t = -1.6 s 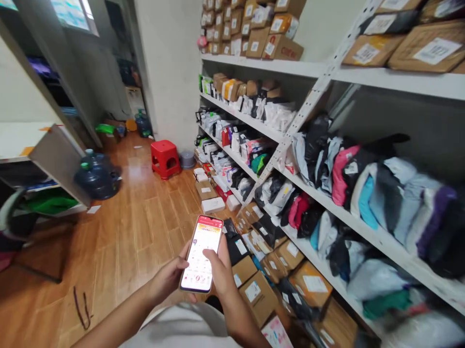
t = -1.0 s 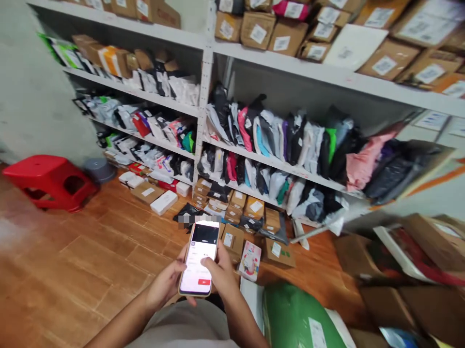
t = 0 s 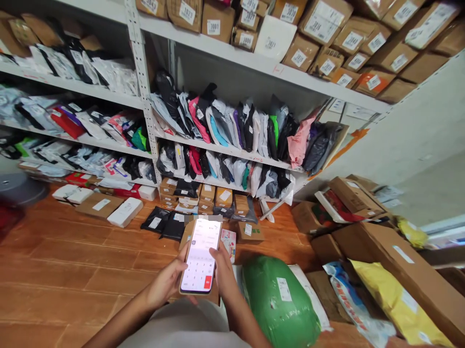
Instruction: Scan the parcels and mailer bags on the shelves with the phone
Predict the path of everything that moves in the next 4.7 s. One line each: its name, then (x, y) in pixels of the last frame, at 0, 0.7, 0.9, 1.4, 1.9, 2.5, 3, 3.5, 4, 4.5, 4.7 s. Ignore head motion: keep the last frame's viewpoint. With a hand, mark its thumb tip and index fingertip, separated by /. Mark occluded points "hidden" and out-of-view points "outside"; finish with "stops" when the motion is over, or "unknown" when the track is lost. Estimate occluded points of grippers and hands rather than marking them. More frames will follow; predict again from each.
smartphone: (201, 255) (201, 251) (202, 252) (204, 252) (202, 252) (198, 250) (221, 257) (267, 243) (258, 223) (250, 223) (252, 220)
left hand: (188, 264)/(200, 236) (188, 266)/(200, 234) (193, 262)/(200, 233) (192, 266)/(201, 234) (190, 265)/(199, 236) (189, 252)/(201, 237) (217, 249)/(216, 248) (231, 253)/(228, 253) (262, 212)/(262, 217) (259, 215)/(253, 216) unknown
right hand: (209, 250)/(204, 241) (212, 255)/(203, 242) (213, 260)/(204, 241) (206, 250)/(207, 238) (204, 237)/(205, 232) (196, 267)/(200, 242) (235, 248)/(220, 245) (280, 241)/(263, 240) (269, 227)/(260, 223) (260, 224)/(253, 220) (264, 220)/(253, 217)

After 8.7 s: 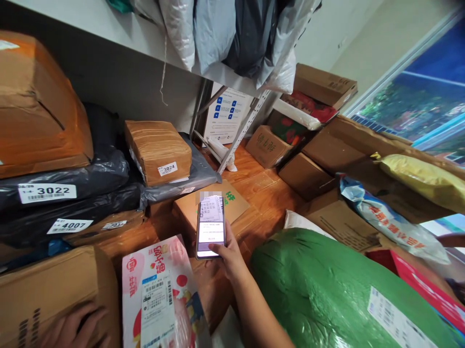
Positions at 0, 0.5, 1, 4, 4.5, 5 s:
smartphone: (211, 225) (206, 242) (200, 251) (206, 241) (200, 249) (201, 252)
right hand: (207, 243)/(215, 214) (210, 247)/(214, 225) (194, 282)/(211, 232) (207, 269)/(213, 225) (201, 280)/(209, 231) (202, 280)/(210, 232)

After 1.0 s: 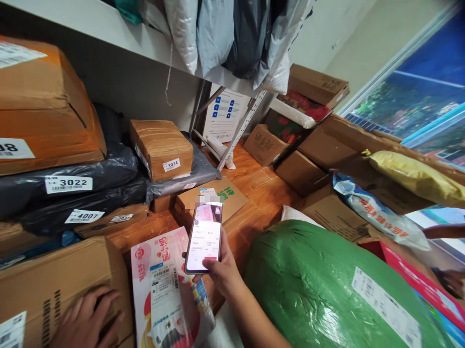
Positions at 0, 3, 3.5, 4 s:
smartphone: (204, 237) (210, 228) (204, 235) (205, 238)
right hand: (200, 261)/(214, 221) (211, 251)/(215, 215) (206, 260)/(211, 221) (207, 261)/(212, 221)

